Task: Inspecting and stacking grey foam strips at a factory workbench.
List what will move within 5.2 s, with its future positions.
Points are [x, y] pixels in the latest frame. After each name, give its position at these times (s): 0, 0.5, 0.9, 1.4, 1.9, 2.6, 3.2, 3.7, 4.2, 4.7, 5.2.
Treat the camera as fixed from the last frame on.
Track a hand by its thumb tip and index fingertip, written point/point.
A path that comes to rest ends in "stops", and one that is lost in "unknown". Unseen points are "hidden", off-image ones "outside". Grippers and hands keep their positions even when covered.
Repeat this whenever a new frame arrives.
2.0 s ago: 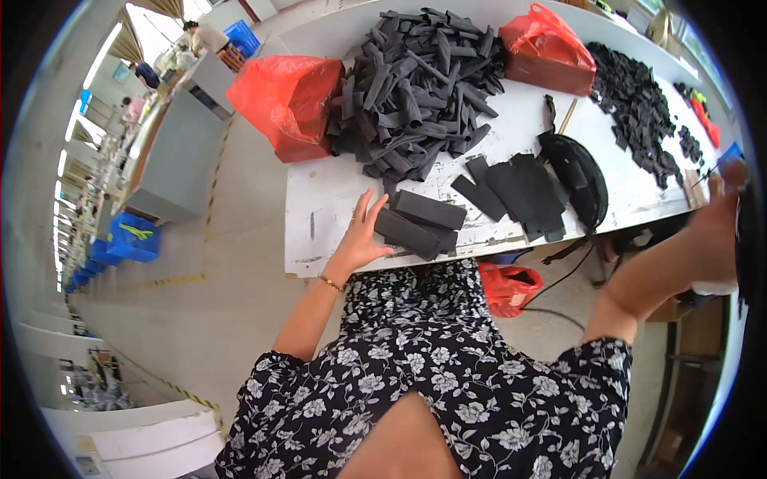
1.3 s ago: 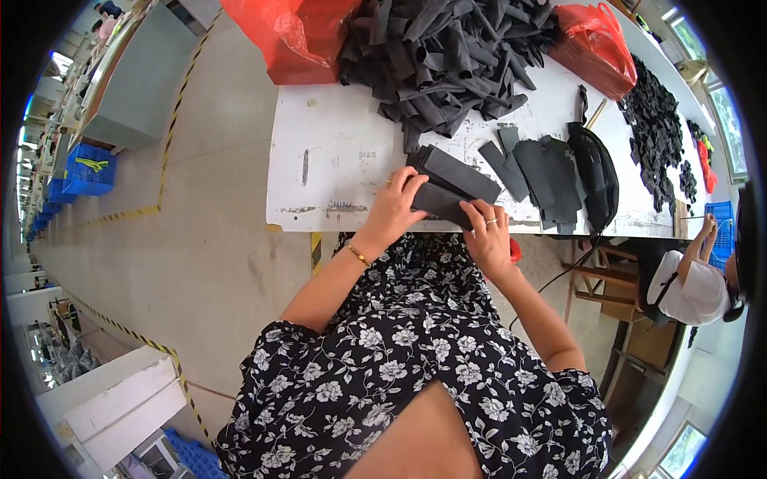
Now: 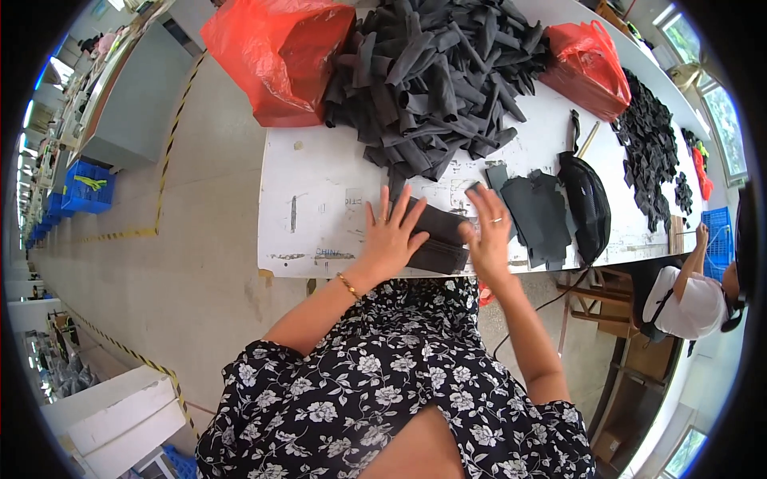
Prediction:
grey fabric sleeve: hidden [409, 57] [427, 80] [449, 110] [457, 123] [466, 135] [451, 133] [442, 150] [439, 160] [444, 167] [443, 173]
dark flat foam insert: [523, 204] [524, 198] [514, 200] [523, 202] [520, 195] [529, 180] [504, 202] [485, 194] [492, 188] hidden hidden
left hand: [423, 232]/[421, 196] [439, 86]/[417, 91] [425, 87]/[424, 91] [457, 111]/[465, 112] [469, 121]/[474, 123] [487, 141]/[489, 140] [498, 160]/[514, 164] [473, 152]/[493, 164] [465, 158]/[487, 173] [424, 144]/[426, 142] [413, 150]/[419, 143]
right hand: [464, 224]/[476, 195] [512, 212]/[525, 207] [510, 222]/[511, 219] [511, 216]/[533, 207] [516, 210]/[535, 181] [534, 200]/[537, 179] [492, 219]/[508, 203] [477, 213]/[490, 198] [484, 203]/[488, 198] [485, 206]/[491, 202] [485, 216]/[490, 208]

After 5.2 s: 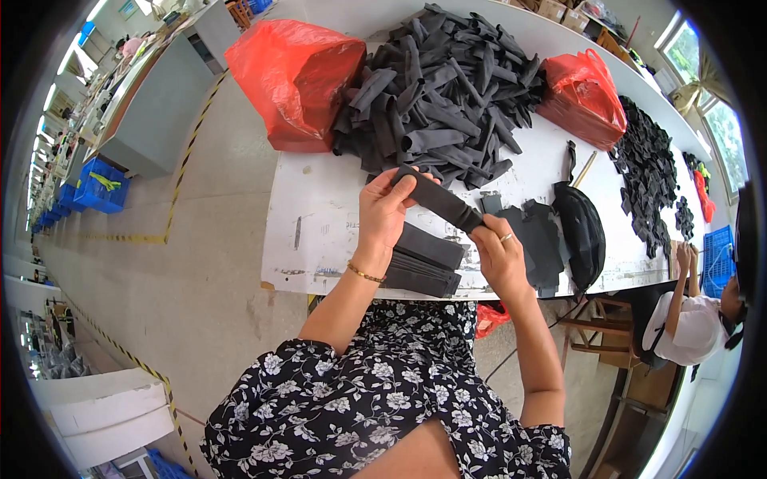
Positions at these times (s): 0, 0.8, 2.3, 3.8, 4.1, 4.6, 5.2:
grey fabric sleeve: [437, 200] [422, 183] [431, 245] stops
grey fabric sleeve: hidden hidden [424, 114] [422, 173] [414, 169] [425, 173] [397, 154]
dark flat foam insert: hidden hidden [505, 232] [485, 205] [478, 220] [470, 204] [452, 212]
left hand: [409, 178]/[414, 171] [382, 162]/[387, 159] [442, 115]/[427, 111] [433, 168]/[438, 163] [419, 162]/[424, 163] [438, 175]/[434, 165] [437, 170]/[452, 166]
right hand: [474, 238]/[478, 230] [485, 201]/[487, 189] [487, 255]/[490, 248] [469, 226]/[489, 224] [472, 236]/[484, 211] [483, 220]/[483, 206] [452, 231]/[467, 205]

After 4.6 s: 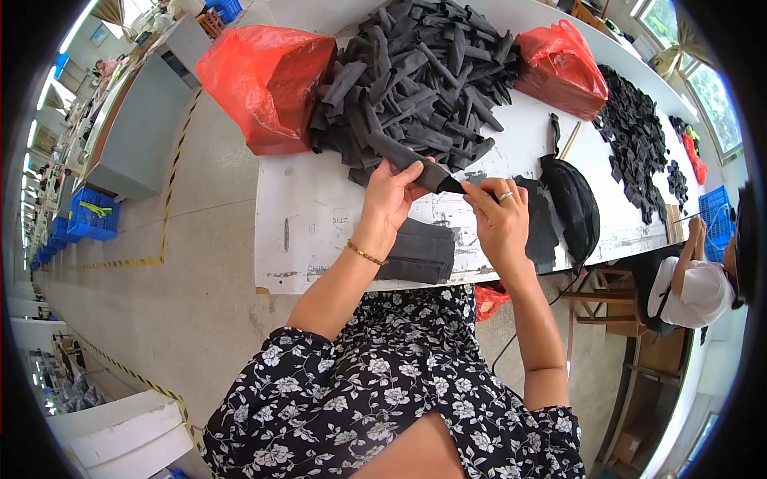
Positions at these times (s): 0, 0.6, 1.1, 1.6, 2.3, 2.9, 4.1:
grey fabric sleeve: [406, 160] [373, 144] [386, 164] [382, 162] [390, 176] stops
dark flat foam insert: [454, 186] [436, 196] [440, 200] [437, 194] hidden hidden hidden
left hand: [419, 161]/[415, 151] [416, 154]/[430, 150] [427, 174]/[445, 173] [405, 158]/[425, 149] [398, 158]/[419, 152] [392, 154]/[416, 145] [351, 162]/[357, 153]
right hand: [469, 201]/[467, 186] [439, 215]/[450, 187] [436, 210]/[441, 201] [436, 211]/[440, 201] [444, 205]/[448, 202] [440, 202]/[444, 196] [434, 199]/[443, 184]

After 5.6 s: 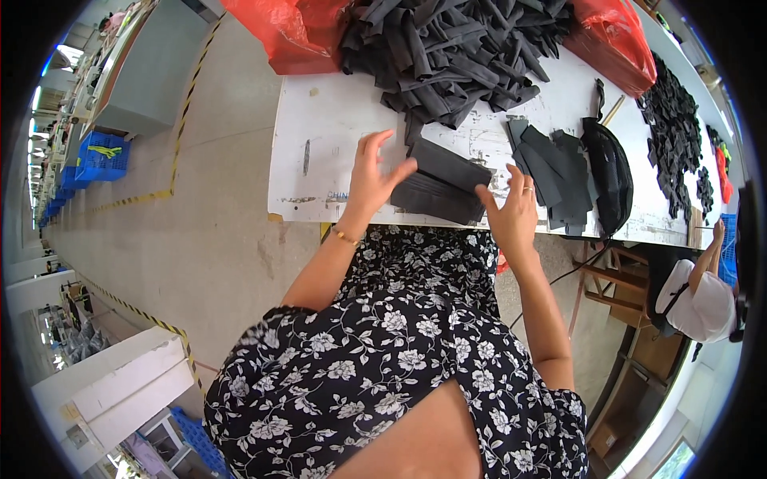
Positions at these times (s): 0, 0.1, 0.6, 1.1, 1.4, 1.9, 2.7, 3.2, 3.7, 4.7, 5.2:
grey fabric sleeve: hidden hidden hidden [387, 0] [387, 0] outside [372, 17] [417, 70] [422, 85] [431, 100] [430, 94]
dark flat foam insert: hidden hidden hidden hidden hidden hidden [537, 145] [486, 134] [482, 130] [485, 145] [489, 128]
left hand: [413, 165]/[391, 133] [406, 200]/[386, 154] [422, 188]/[411, 161] [446, 189]/[447, 153] [447, 188]/[451, 149] outside [371, 18]/[365, 21] [416, 64]/[420, 63] [431, 73]/[437, 77] [476, 103]/[497, 110] [462, 87]/[485, 90]
right hand: [485, 187]/[513, 170] [462, 206]/[485, 165] [458, 219]/[455, 179] unknown

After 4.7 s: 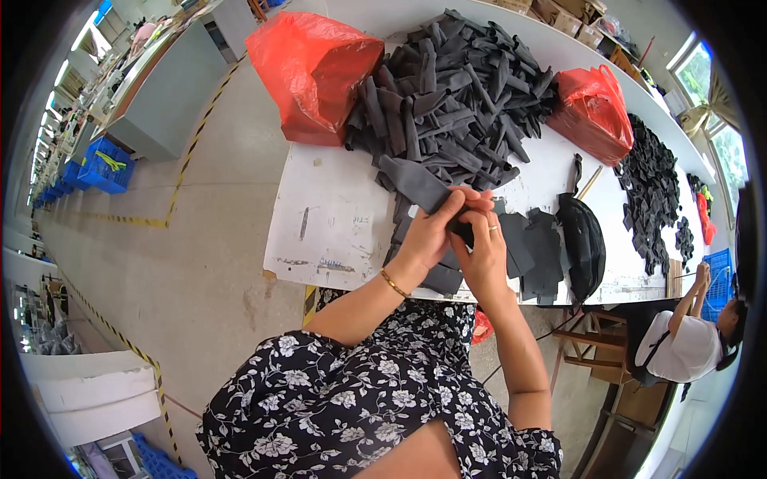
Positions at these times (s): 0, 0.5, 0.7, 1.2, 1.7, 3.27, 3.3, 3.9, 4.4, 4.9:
grey fabric sleeve: [419, 186] [417, 180] [418, 182] [418, 185] [418, 185] [416, 179] [422, 182] [421, 240] [441, 249] [441, 249]
grey fabric sleeve: hidden hidden hidden hidden hidden hidden hidden hidden [380, 108] [405, 131]
left hand: [457, 192]/[475, 198] [446, 177]/[466, 180] [455, 186]/[475, 190] [456, 193]/[476, 195] [458, 195]/[478, 195] [392, 168]/[402, 156] [398, 171]/[409, 158] [380, 197]/[387, 197] [378, 152]/[378, 157] [403, 132]/[401, 136]
right hand: [457, 234]/[466, 217] [465, 229]/[468, 220] [467, 227]/[468, 222] [466, 225]/[464, 221] [465, 224]/[465, 223] [475, 199]/[474, 193] [469, 195]/[464, 190] [462, 240]/[460, 240] [492, 253]/[500, 258] [499, 243]/[516, 238]

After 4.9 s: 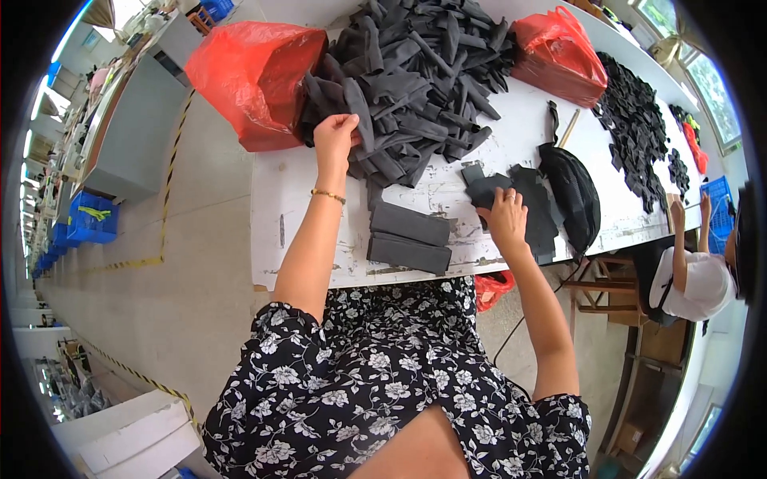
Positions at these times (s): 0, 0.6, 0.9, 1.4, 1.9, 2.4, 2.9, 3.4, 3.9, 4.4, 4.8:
grey fabric sleeve: [358, 114] [365, 145] [365, 142] [374, 148] [356, 143] [356, 159] [366, 159] [374, 169] [372, 168] [371, 181] [377, 195]
dark flat foam insert: [491, 192] [496, 189] [449, 191] [426, 181] [417, 167] [417, 199] [423, 185] hidden hidden hidden hidden
left hand: [356, 116]/[356, 120] [344, 133]/[361, 130] [358, 133]/[372, 134] [377, 141]/[380, 141] [392, 150]/[381, 144] [406, 159]/[424, 157] [391, 150]/[413, 141] [381, 149]/[404, 141] [367, 145]/[392, 132] [326, 170]/[334, 160] [332, 181]/[338, 171]
right hand: [482, 207]/[499, 198] [502, 185]/[512, 168] [445, 211]/[463, 200] [437, 195]/[433, 175] [429, 186]/[431, 149] [418, 206]/[420, 180] [430, 200]/[433, 187] [432, 191]/[436, 187] [427, 177]/[431, 172] [427, 190]/[433, 182] [430, 206]/[433, 199]

